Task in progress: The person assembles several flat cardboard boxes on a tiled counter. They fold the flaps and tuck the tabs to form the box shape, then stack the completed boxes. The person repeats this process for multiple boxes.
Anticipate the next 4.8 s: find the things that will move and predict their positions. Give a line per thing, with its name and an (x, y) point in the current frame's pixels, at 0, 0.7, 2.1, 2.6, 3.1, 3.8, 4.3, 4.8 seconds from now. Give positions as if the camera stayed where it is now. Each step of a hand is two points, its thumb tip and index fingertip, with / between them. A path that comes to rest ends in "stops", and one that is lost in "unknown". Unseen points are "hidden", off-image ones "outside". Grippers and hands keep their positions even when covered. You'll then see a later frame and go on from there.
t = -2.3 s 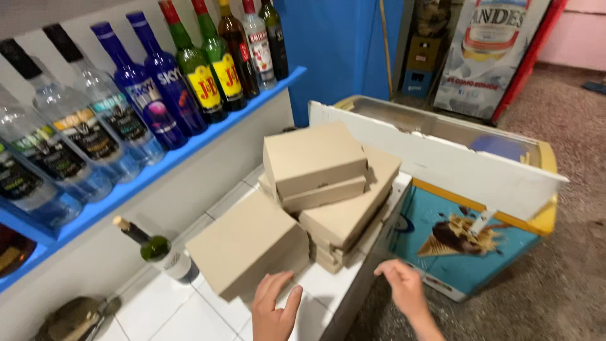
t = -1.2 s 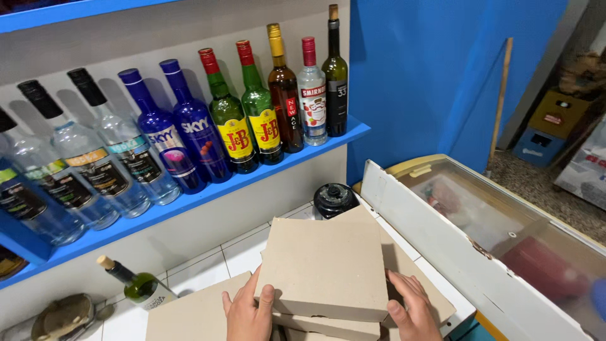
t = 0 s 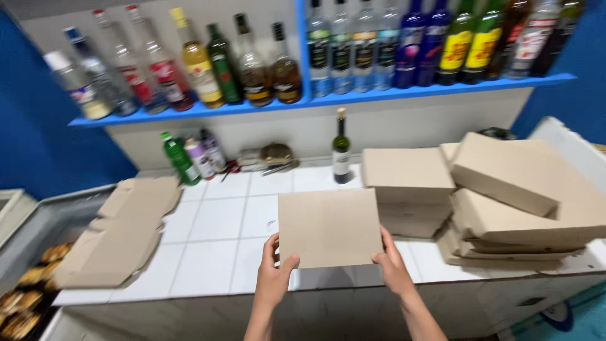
brown cardboard box with hinged lid: (329, 228) (247, 252) (232, 238) (239, 232) (246, 232) (251, 244) (240, 240) (227, 229)
left hand: (294, 256)/(284, 234) (226, 278)/(220, 281) (205, 237)/(206, 224) (207, 257)/(211, 240) (209, 238)/(218, 243) (199, 239)/(202, 247) (219, 255)/(227, 260) (221, 257)/(213, 249)
right hand: (375, 251)/(376, 223) (283, 242)/(283, 231) (245, 263)/(258, 270) (248, 268)/(269, 245) (269, 249)/(279, 249) (275, 239)/(277, 246) (252, 247)/(262, 242) (207, 271)/(224, 237)

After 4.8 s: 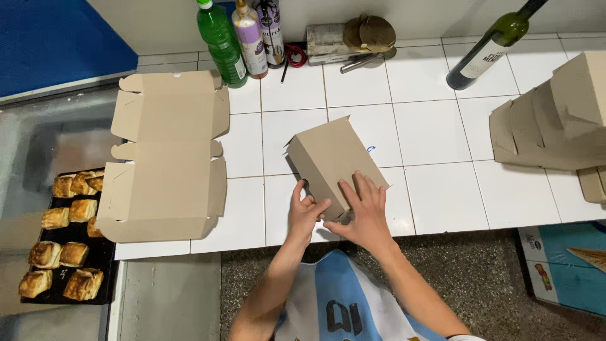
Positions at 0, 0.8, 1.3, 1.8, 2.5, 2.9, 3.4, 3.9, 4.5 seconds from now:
brown cardboard box with hinged lid: (337, 167) (347, 159) (339, 166) (339, 164) (334, 165) (335, 164) (338, 164) (339, 162) (339, 158)
left hand: (330, 201)/(303, 183) (335, 212)/(331, 214) (341, 229)/(336, 231) (376, 217)/(359, 212) (364, 211)/(359, 210) (362, 211)/(357, 214) (374, 208)/(374, 208) (280, 203)/(274, 197) (289, 206)/(289, 197)
right hand: (325, 224)/(341, 181) (459, 134)/(443, 124) (400, 148)/(432, 124) (377, 215)/(374, 208) (368, 225)/(366, 224) (367, 231)/(369, 224) (363, 236)/(368, 218) (375, 210)/(373, 207) (336, 208)/(331, 202)

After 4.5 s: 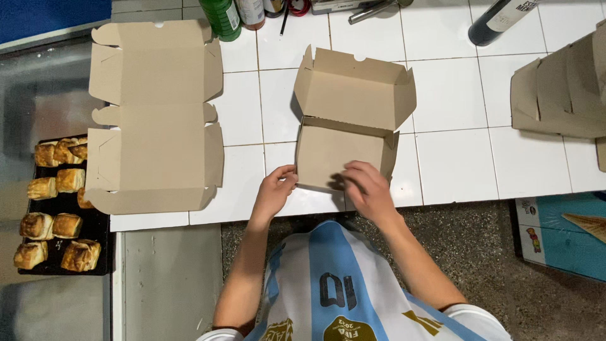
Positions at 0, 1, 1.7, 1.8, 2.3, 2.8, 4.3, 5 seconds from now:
left hand: (295, 177)/(294, 168) (293, 181)/(296, 174) (294, 179)/(295, 182) (293, 180)/(293, 183) (285, 195)/(292, 176) (304, 193)/(286, 175) (289, 146)/(291, 146) (295, 151)/(290, 122)
right hand: (346, 180)/(341, 174) (303, 162)/(302, 155) (311, 176)/(304, 169) (311, 173)/(305, 167) (314, 168)/(302, 160) (340, 178)/(342, 165) (306, 143)/(308, 143) (311, 137)/(310, 139)

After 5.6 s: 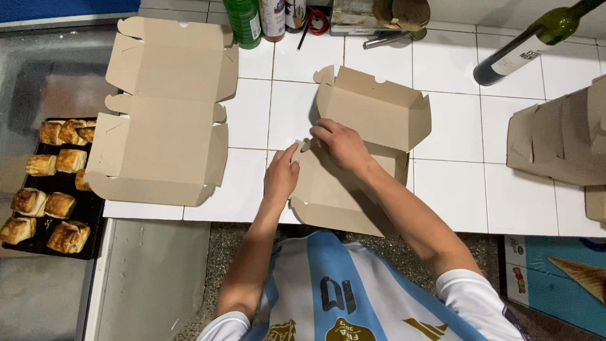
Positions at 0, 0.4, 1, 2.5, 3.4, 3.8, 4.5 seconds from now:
left hand: (294, 164)/(296, 144) (306, 162)/(300, 150) (378, 173)/(388, 163) (400, 163)/(401, 164) (393, 173)/(395, 161) (398, 186)/(398, 167) (391, 168)/(389, 170)
right hand: (320, 142)/(314, 132) (345, 155)/(341, 146) (404, 183)/(410, 176) (397, 197)/(403, 171) (392, 175)/(397, 160) (386, 172)/(401, 163) (389, 179)/(389, 176)

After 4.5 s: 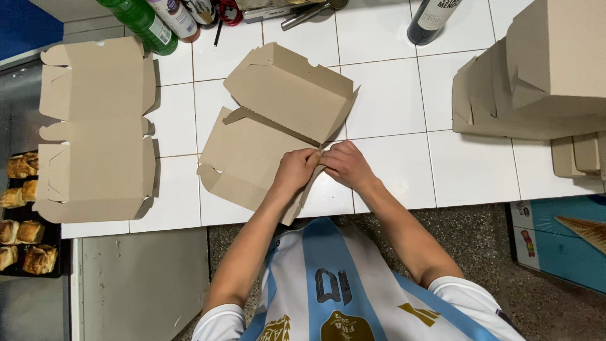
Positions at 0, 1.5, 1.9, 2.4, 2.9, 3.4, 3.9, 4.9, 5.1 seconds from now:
brown cardboard box with hinged lid: (276, 131) (280, 107) (293, 108) (291, 110) (291, 108) (292, 107) (284, 113) (260, 116) (261, 116)
left hand: (318, 153)/(321, 155) (261, 161)/(280, 150) (239, 139)/(249, 122) (297, 191)/(293, 196) (296, 194)/(296, 196) (295, 183)/(300, 186) (266, 181)/(273, 184) (213, 159)/(202, 149) (291, 197)/(288, 176)
right hand: (320, 164)/(319, 161) (344, 156)/(342, 155) (325, 191)/(323, 183) (318, 191)/(321, 189) (309, 192)/(314, 189) (310, 191)/(317, 189) (310, 220)/(300, 211) (349, 187)/(354, 172) (341, 192)/(347, 179)

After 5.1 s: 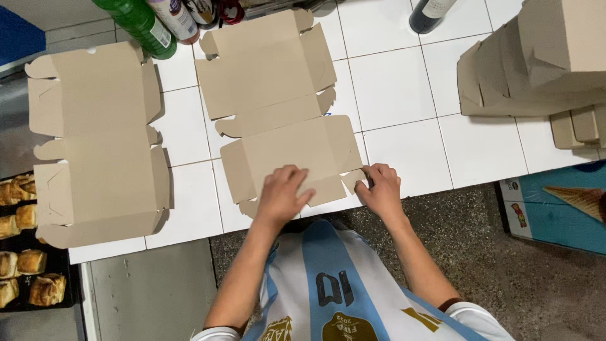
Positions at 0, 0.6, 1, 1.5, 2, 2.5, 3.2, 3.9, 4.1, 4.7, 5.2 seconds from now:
brown cardboard box with hinged lid: (276, 116) (276, 116) (273, 114) (279, 117) (273, 133) (195, 153) (97, 145) (76, 141) (57, 144) (67, 143) (67, 147)
left hand: (314, 194)/(307, 173) (326, 209)/(322, 190) (275, 181)/(261, 169) (237, 164)/(231, 157) (229, 184)/(230, 175) (151, 243)/(144, 228) (34, 190)/(33, 183) (57, 182)/(34, 164) (45, 185)/(26, 169) (134, 207)/(133, 196) (174, 216)/(169, 206)
right hand: (358, 184)/(362, 171) (353, 189)/(353, 176) (362, 176)/(368, 168) (333, 107)/(350, 98) (307, 98)/(306, 92) (247, 93)/(244, 86) (136, 104)/(141, 101) (143, 189)/(151, 185) (153, 213)/(161, 207) (149, 226)/(151, 219) (197, 235)/(201, 229)

